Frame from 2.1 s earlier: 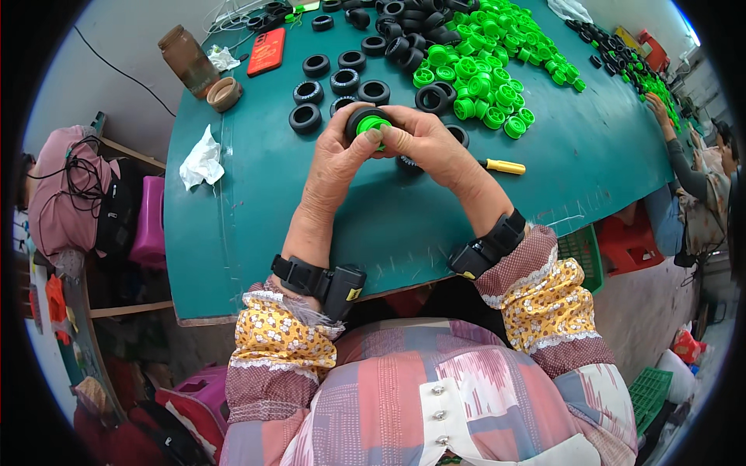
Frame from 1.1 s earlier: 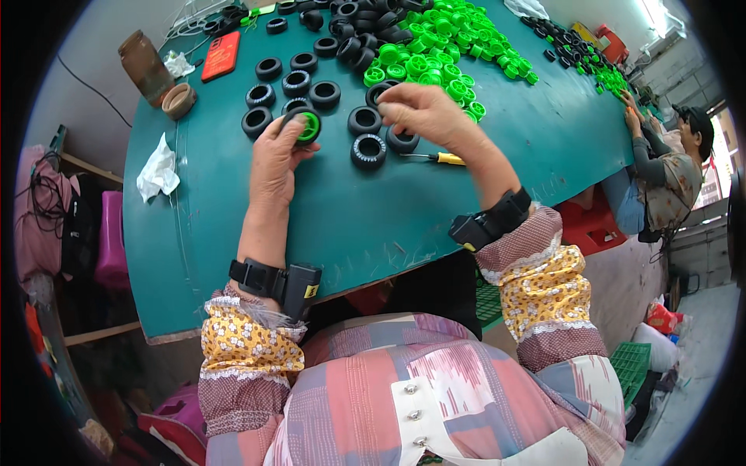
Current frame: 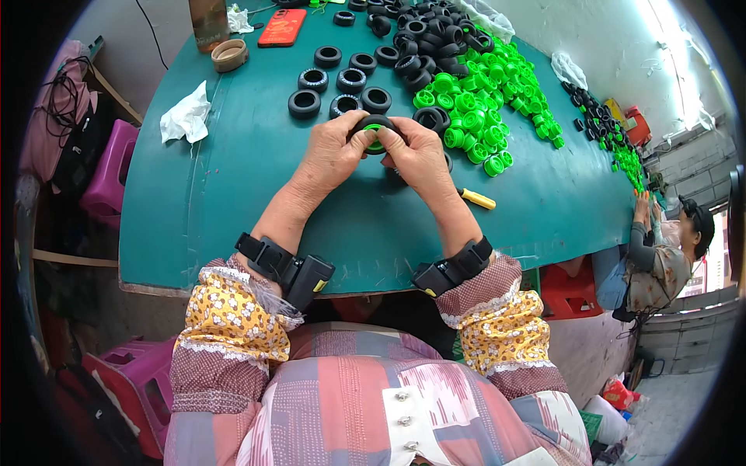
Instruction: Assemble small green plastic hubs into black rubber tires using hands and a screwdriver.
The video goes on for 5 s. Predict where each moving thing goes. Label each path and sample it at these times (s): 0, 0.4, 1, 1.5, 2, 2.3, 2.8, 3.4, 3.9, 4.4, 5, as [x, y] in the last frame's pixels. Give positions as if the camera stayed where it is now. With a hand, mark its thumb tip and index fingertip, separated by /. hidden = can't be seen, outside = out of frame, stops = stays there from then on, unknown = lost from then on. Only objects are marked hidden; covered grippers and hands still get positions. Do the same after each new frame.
black rubber tire with white lettering: [375, 132] [383, 126] [353, 128] [355, 130] [366, 148] [388, 158] [403, 165] [389, 127] [322, 99] [299, 123] [309, 105]
green plastic hub: [375, 137] [383, 126] [351, 130] [354, 131] [365, 151] [386, 157] [405, 166] [389, 126] [323, 100] [297, 122] [308, 103]
left hand: [378, 133]/[374, 123] [383, 135]/[375, 106] [348, 109]/[349, 120] [351, 109]/[351, 116] [363, 127]/[363, 127] [384, 133]/[383, 135] [412, 145]/[411, 142] [389, 106]/[391, 112] [338, 98]/[335, 98] [302, 116]/[301, 115] [317, 107]/[319, 101]
right hand: [380, 130]/[379, 122] [393, 126]/[387, 111] [358, 123]/[351, 125] [368, 115]/[352, 124] [380, 133]/[366, 143] [399, 134]/[384, 151] [419, 154]/[406, 161] [398, 106]/[386, 126] [332, 77]/[328, 94] [309, 110]/[304, 114] [318, 99]/[314, 107]

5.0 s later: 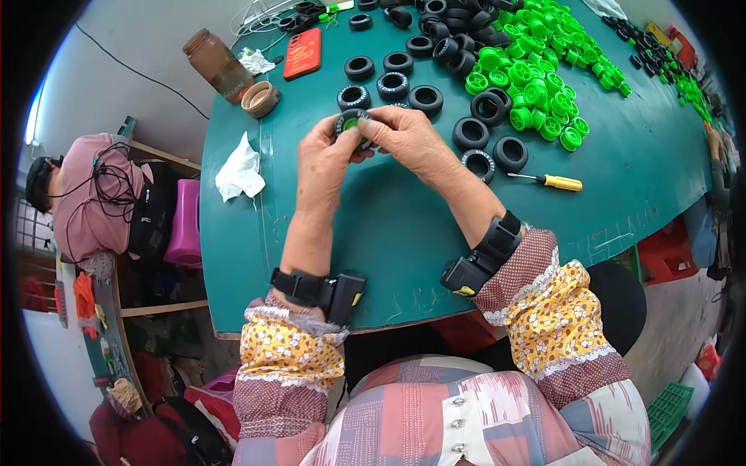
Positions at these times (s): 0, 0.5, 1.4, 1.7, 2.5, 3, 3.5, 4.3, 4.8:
black rubber tire with white lettering: [354, 128] [379, 127] [366, 129] [368, 136] [387, 142] [355, 131] [361, 140] [344, 132] [364, 129]
green plastic hub: [352, 126] [380, 127] [366, 128] [368, 138] [387, 142] [351, 132] [359, 142] [340, 132] [362, 130]
left hand: [363, 128]/[364, 120] [383, 126]/[383, 113] [376, 124]/[371, 116] [358, 115]/[364, 121] [376, 121]/[370, 128] [328, 115]/[351, 122] [343, 113]/[350, 137] [319, 119]/[343, 124] [342, 113]/[361, 117]
right hand: [361, 120]/[360, 127] [389, 102]/[380, 121] [376, 119]/[374, 125] [368, 124]/[367, 128] [390, 107]/[380, 129] [366, 130]/[358, 128] [360, 130]/[352, 139] [372, 118]/[358, 136] [380, 116]/[374, 122]

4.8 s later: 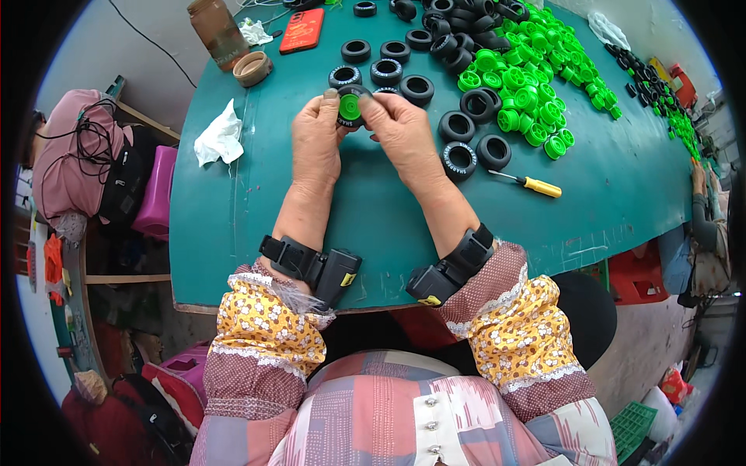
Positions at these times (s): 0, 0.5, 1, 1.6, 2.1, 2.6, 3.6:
black rubber tire with white lettering: [352, 106] [376, 114] [378, 113] [365, 105] [360, 112] [368, 116] [373, 108]
green plastic hub: [350, 107] [377, 114] [380, 116] [365, 105] [358, 111] [367, 116] [371, 108]
left hand: [333, 87]/[350, 95] [383, 115]/[384, 114] [391, 120]/[386, 118] [340, 89]/[356, 97] [355, 106]/[365, 101] [359, 99]/[364, 99] [356, 97]/[370, 105]
right hand: [371, 95]/[363, 102] [388, 91]/[378, 104] [383, 91]/[379, 102] [378, 102]/[369, 99] [360, 139]/[376, 91] [377, 117]/[378, 108] [378, 107]/[375, 106]

